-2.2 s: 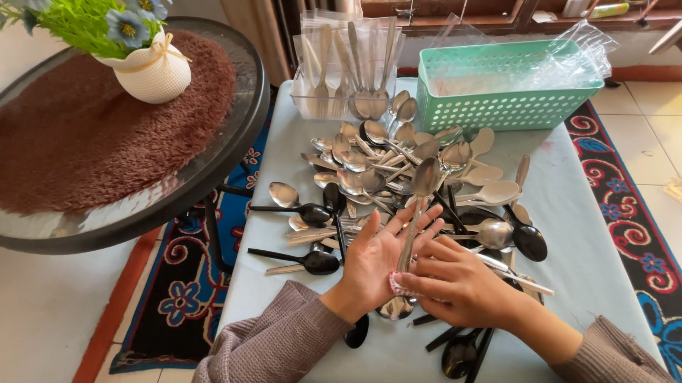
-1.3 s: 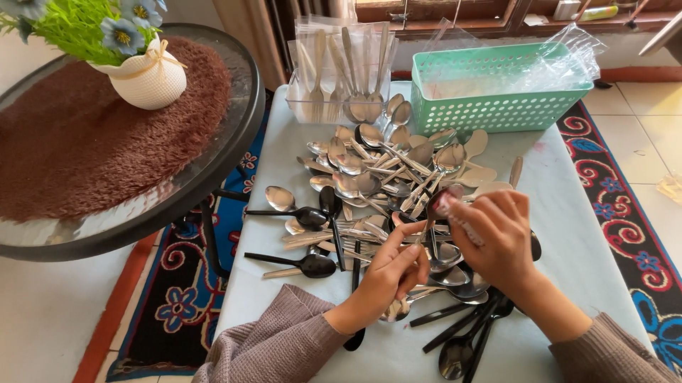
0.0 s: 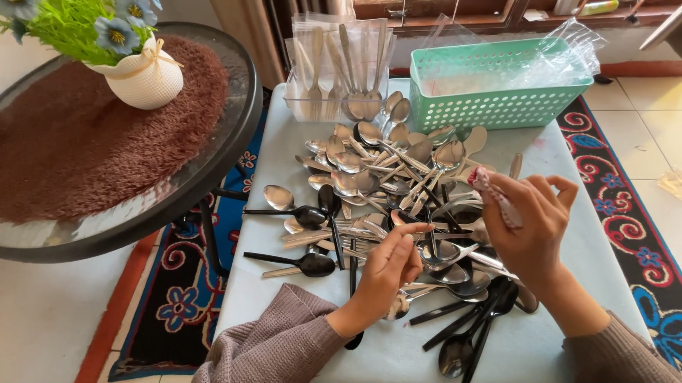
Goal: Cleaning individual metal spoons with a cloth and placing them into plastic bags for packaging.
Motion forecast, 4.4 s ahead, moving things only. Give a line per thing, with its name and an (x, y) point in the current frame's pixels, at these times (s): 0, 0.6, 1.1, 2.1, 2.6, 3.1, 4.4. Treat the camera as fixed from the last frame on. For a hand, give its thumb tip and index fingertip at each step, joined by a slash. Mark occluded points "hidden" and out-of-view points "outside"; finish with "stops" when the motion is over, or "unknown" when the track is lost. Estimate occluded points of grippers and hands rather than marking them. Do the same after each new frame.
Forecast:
red and white checked cloth: (494, 194) (461, 213) (454, 212) (440, 234) (444, 225) (448, 225) (472, 202)
left hand: (411, 240)/(431, 228) (417, 247)/(433, 247) (413, 243)/(424, 229) (414, 245)/(425, 234) (416, 247)/(425, 236) (417, 247)/(424, 234) (423, 251)/(431, 235)
right hand: (489, 188)/(488, 184) (457, 219)/(455, 205) (448, 215)/(448, 205) (437, 231)/(431, 218) (443, 226)/(438, 211) (443, 224)/(438, 213) (465, 196)/(459, 183)

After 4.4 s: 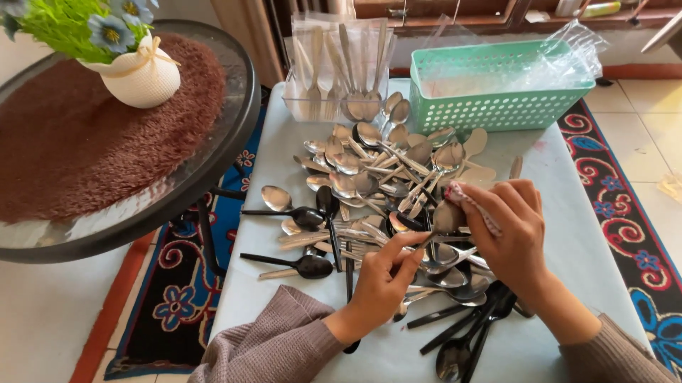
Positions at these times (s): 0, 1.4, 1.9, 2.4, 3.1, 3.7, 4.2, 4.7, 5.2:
metal spoon: (429, 238) (428, 243) (427, 243) (430, 244) (427, 245) (428, 248) (413, 231) (416, 233) (419, 235)
red and white checked cloth: (472, 206) (462, 214) (463, 216) (471, 208) (444, 234) (461, 221) (461, 225) (437, 240) (443, 234)
left hand: (422, 256)/(430, 239) (423, 255)/(425, 248) (422, 254)/(425, 249) (423, 257)/(427, 248) (423, 256)/(426, 246) (423, 259)/(427, 248) (402, 238)/(412, 237) (413, 245)/(419, 241) (419, 249)/(420, 244)
right hand: (466, 200)/(460, 187) (451, 210)/(450, 197) (453, 213)/(452, 199) (462, 205)/(458, 194) (434, 230)/(428, 217) (448, 218)/(451, 205) (446, 225)/(449, 209) (434, 236)/(426, 222) (440, 229)/(432, 216)

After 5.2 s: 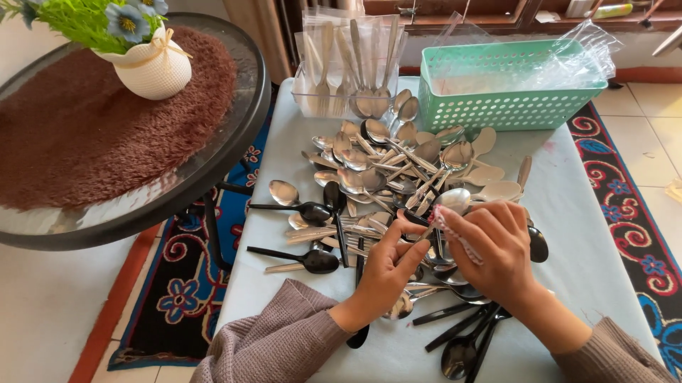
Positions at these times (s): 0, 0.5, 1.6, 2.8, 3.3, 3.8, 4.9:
metal spoon: (427, 231) (430, 238) (436, 244) (438, 247) (431, 232) (428, 228) (430, 244)
red and white checked cloth: (452, 231) (452, 235) (463, 228) (485, 208) (483, 208) (480, 210) (452, 239)
left hand: (427, 245)/(428, 241) (429, 250)/(432, 243) (434, 257)/(435, 248) (434, 260)/(437, 249) (420, 242)/(428, 240) (420, 242)/(432, 229) (418, 244)/(438, 228)
right hand: (448, 226)/(441, 212) (443, 226)/(443, 214) (449, 226)/(452, 209) (476, 205)/(477, 192) (479, 205)/(477, 191) (473, 209)/(473, 197) (448, 235)/(441, 221)

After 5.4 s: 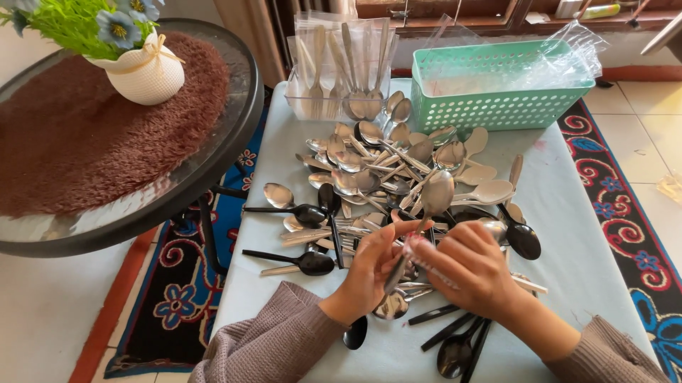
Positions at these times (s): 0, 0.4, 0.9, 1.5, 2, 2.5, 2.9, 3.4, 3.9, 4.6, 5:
metal spoon: (420, 230) (416, 229) (407, 230) (405, 231) (404, 233) (404, 232) (407, 238) (426, 239) (427, 239) (422, 236) (427, 241)
red and white checked cloth: (425, 265) (409, 273) (378, 303) (392, 276) (392, 274) (394, 272) (414, 272) (475, 208) (473, 211) (442, 244) (443, 245)
left hand: (393, 228)/(428, 227) (405, 231)/(428, 224) (407, 233)/(422, 227) (406, 231)/(412, 228) (405, 231)/(410, 228) (408, 230)/(414, 229) (398, 227)/(427, 236) (423, 245)/(439, 244) (422, 246)/(434, 249) (420, 243)/(431, 245) (425, 250)/(437, 246)
right hand: (420, 257)/(415, 243) (414, 267)/(401, 260) (387, 303)/(381, 297) (392, 280)/(391, 273) (395, 277)/(391, 273) (397, 272)/(396, 268) (412, 259)/(408, 252) (470, 202)/(467, 191) (464, 206)/(465, 191) (436, 239)/(432, 222) (438, 239)/(431, 223)

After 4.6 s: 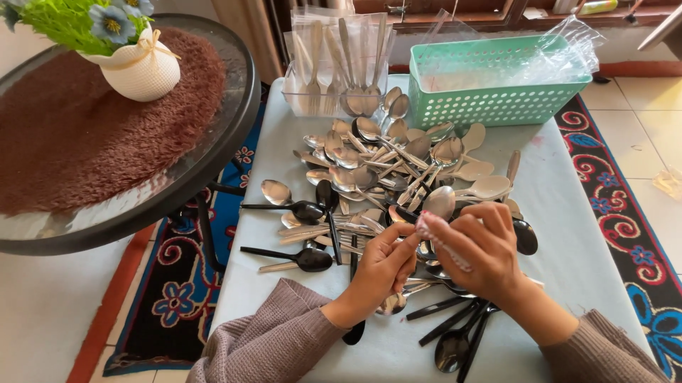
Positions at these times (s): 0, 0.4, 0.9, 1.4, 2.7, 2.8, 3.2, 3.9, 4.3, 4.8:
metal spoon: (419, 232) (424, 237) (430, 244) (421, 229) (418, 228) (417, 227) (415, 230) (426, 239) (427, 233) (425, 231)
red and white checked cloth: (439, 240) (441, 241) (446, 239) (446, 239) (441, 230) (445, 226) (437, 233) (461, 211) (469, 207) (443, 229)
left hand: (417, 240)/(428, 241) (422, 247)/(434, 242) (427, 252)/(436, 253) (417, 240)/(423, 240) (412, 238)/(417, 242) (411, 237)/(417, 241) (410, 236)/(415, 241) (421, 246)/(424, 251) (420, 244)/(428, 245) (420, 238)/(434, 228)
right hand: (433, 235)/(429, 218) (435, 235)/(428, 219) (435, 235)/(435, 220) (438, 230)/(435, 216) (434, 225)/(431, 213) (437, 223)/(438, 212) (430, 226)/(426, 216) (456, 204)/(456, 198) (471, 198)/(465, 191) (435, 223)/(435, 213)

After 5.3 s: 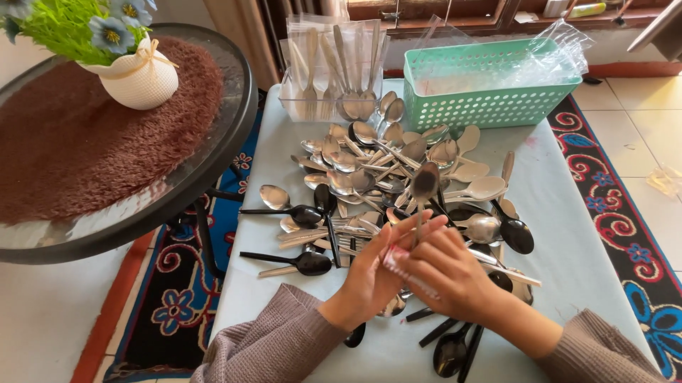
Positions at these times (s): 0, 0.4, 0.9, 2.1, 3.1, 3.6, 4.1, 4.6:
metal spoon: (419, 223) (398, 252) (382, 255) (406, 170) (418, 172) (418, 183) (403, 179) (402, 166)
red and white checked cloth: (406, 272) (393, 280) (423, 309) stops
clear plastic sleeve: hidden hidden hidden (568, 60) (453, 169) (447, 180) (447, 162) (427, 171)
left hand: (390, 225)/(434, 215) (395, 226)/(414, 221) (395, 226)/(411, 227) (401, 128)/(442, 131) (430, 137)/(470, 148) (429, 153)/(461, 165) (404, 143)/(431, 148) (373, 129)/(393, 135)
right hand: (395, 276)/(395, 264) (401, 284)/(400, 281) (508, 144)/(509, 140) (560, 97)/(568, 90) (405, 239)/(427, 243) (395, 255)/(417, 254) (431, 231)/(398, 218) (432, 166)/(421, 169)

